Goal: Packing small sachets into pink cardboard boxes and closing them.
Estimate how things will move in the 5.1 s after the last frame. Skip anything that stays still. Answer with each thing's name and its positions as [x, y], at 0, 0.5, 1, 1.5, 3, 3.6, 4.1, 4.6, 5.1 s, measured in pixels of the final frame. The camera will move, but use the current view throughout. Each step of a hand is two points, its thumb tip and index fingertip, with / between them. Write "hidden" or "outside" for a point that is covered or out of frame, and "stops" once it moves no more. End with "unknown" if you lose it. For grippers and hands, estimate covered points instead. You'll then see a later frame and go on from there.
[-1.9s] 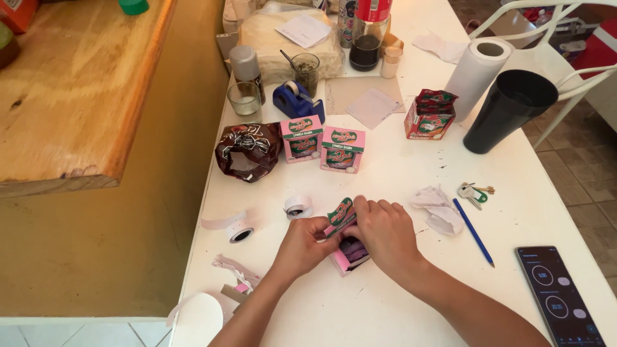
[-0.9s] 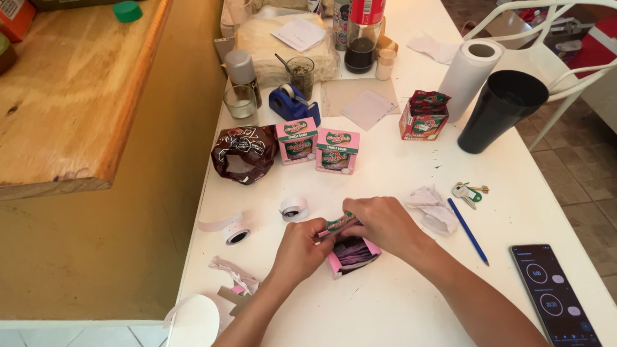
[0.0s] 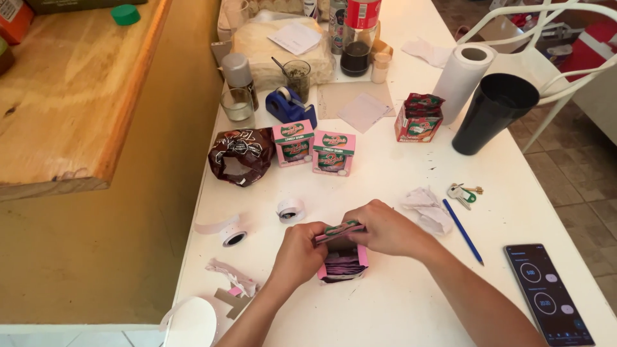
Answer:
open pink cardboard box: [343, 254] [346, 248] [349, 237] stops
stack of pink sachets: [342, 267] [347, 258] [352, 252] [351, 248] [351, 240] [353, 240] [355, 242] [353, 241] [350, 240]
left hand: [324, 246]/[335, 242] [319, 248]/[341, 219] [343, 240]/[344, 214] [331, 233]/[337, 204] [357, 212]/[370, 188] [356, 214]/[369, 192] [357, 212]/[368, 191] [362, 209]/[371, 195] [360, 205]/[372, 195]
right hand: [349, 239]/[340, 235] [348, 228]/[340, 231] [363, 232]/[365, 204] [377, 225]/[376, 215] [374, 221]/[369, 219] [371, 219]/[369, 221] [371, 217]/[366, 219] [378, 230]/[377, 228] [378, 231]/[382, 230]

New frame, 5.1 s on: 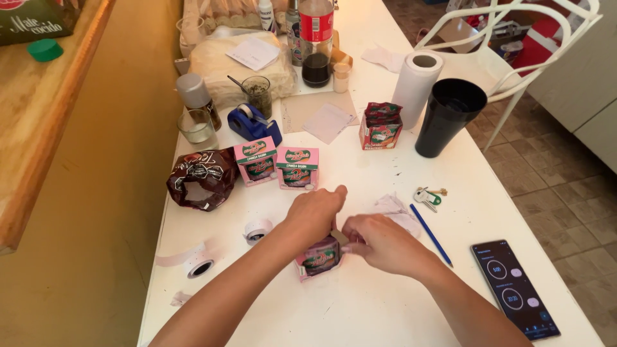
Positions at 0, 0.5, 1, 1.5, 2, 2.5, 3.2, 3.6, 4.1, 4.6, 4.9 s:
open pink cardboard box: [316, 256] [317, 260] [313, 256] [313, 256] [338, 242] [343, 243] [342, 233] [334, 261] [328, 262] [339, 271] [338, 275]
stack of pink sachets: [321, 256] [324, 261] [320, 259] [320, 259] [339, 250] [345, 253] [355, 208] hidden hidden hidden hidden
small brown cardboard scrap: [340, 237] [358, 227] [308, 260] [253, 296] [191, 337] stops
left hand: [326, 220]/[337, 209] [330, 235]/[345, 215] [220, 298]/[226, 306] [228, 296]/[219, 285] [299, 258]/[308, 237] [312, 232]/[310, 236] [346, 257]/[341, 246] [338, 262]/[315, 212] [332, 257]/[309, 197] [334, 267]/[323, 199] [333, 271]/[329, 203]
right hand: [345, 245]/[349, 244] [364, 242]/[367, 243] [332, 259]/[329, 252] [340, 237]/[340, 238] [347, 223]/[330, 209] [345, 222]/[330, 213] [336, 243]/[342, 238] [336, 240]/[334, 247] [335, 244]/[330, 247] [328, 248]/[326, 256] [323, 253]/[324, 260]

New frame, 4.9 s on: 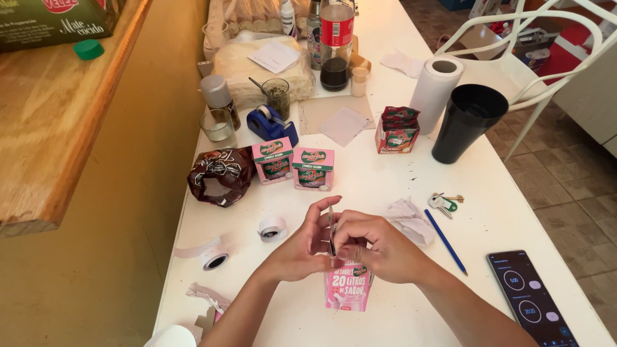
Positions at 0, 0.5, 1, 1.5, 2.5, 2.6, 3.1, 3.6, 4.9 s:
open pink cardboard box: [347, 273] [346, 272] [339, 267] [340, 266] [334, 258] [334, 256] [334, 256] [351, 242] [352, 221]
stack of pink sachets: hidden hidden [343, 238] [341, 239] hidden hidden hidden [354, 249] [353, 233]
small pink cardboard strip: hidden hidden [331, 242] [330, 237] [325, 249] [296, 254] [206, 315] stops
left hand: [342, 268]/[341, 202] [350, 270]/[336, 193] [350, 271]/[331, 189] [346, 269]/[330, 190] [323, 236]/[325, 232] [295, 238]/[296, 239] [203, 300]/[206, 297] [355, 276]/[351, 241] [342, 260]/[350, 211]
right hand: [333, 249]/[334, 256] [339, 250]/[338, 254] [348, 259]/[348, 260] [351, 255]/[354, 257] [337, 247]/[334, 243] [339, 252]/[334, 247] [358, 231]/[353, 228] [376, 243]/[375, 238] [367, 245]/[357, 228]

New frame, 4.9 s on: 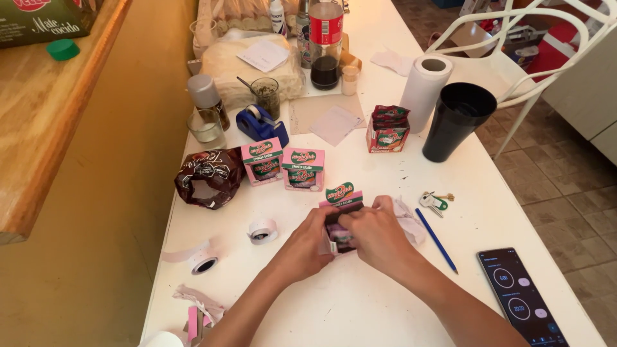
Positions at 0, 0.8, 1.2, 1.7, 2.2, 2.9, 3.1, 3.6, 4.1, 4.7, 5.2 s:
open pink cardboard box: [340, 222] [332, 208] [335, 206] [338, 211] stops
stack of pink sachets: [341, 234] [345, 227] [316, 326] [314, 312] stops
left hand: [330, 261]/[338, 212] [318, 246]/[318, 202] [312, 240]/[318, 199] [255, 230]/[267, 210] [175, 234]/[196, 217] [217, 242]/[205, 223] [218, 254]/[199, 226] [229, 278]/[207, 233] [233, 280]/[211, 233] [265, 287]/[248, 237] [339, 208]/[332, 191]
right hand: [356, 245]/[346, 229] [354, 237]/[345, 212] [328, 339]/[322, 309] [327, 287]/[328, 274] [331, 282]/[332, 273] [292, 117]/[294, 117] [276, 120]/[284, 123] [275, 121]/[281, 117] [292, 135]/[293, 139] [316, 120]/[318, 122] [369, 179]/[365, 173]

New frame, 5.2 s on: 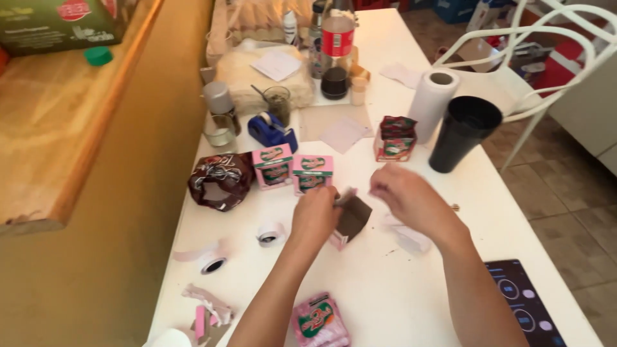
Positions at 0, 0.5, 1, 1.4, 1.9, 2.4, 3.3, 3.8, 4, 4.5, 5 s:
open pink cardboard box: [348, 220] [348, 228] [344, 227] [346, 229] [352, 238] [349, 241] [357, 251] [366, 275] [374, 272] [362, 238] [349, 208]
left hand: [345, 215]/[339, 197] [329, 208]/[333, 205] [326, 205]/[331, 204] [324, 205]/[329, 206] [352, 224]/[350, 208] [347, 214]/[347, 211] [358, 220]/[364, 210] [378, 242]/[365, 210] [383, 242]/[366, 207] [361, 219]/[344, 190] [334, 198]/[327, 177]
right hand: [375, 187]/[372, 181] [352, 215]/[350, 215] [344, 212]/[341, 211] [359, 204]/[356, 203] [378, 199]/[379, 198] [379, 207]/[383, 206] [372, 212]/[383, 206] [366, 236]/[367, 219] [354, 226]/[365, 215] [366, 206]/[364, 202] [382, 169]/[380, 172]

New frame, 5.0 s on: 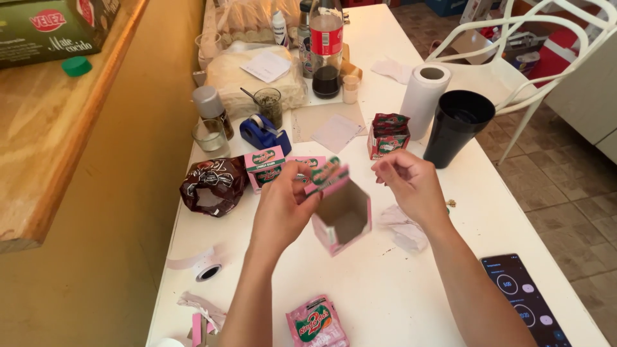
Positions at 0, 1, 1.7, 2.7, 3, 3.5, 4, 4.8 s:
open pink cardboard box: [339, 210] [327, 243] [243, 232] [242, 233] [241, 230] [240, 230] [241, 231] [249, 222]
left hand: [323, 200]/[316, 180] [304, 257]/[303, 257] [209, 233]/[219, 233] [210, 234]/[217, 240] [210, 232]/[218, 239] [210, 232]/[218, 239] [213, 229]/[217, 239] [216, 226]/[223, 225]
right hand: [372, 170]/[370, 173] [341, 243]/[311, 202] [272, 123]/[281, 131] [268, 122]/[274, 129] [268, 131]/[270, 134] [267, 128]/[274, 128] [276, 130]/[279, 130] [300, 138]/[306, 141]

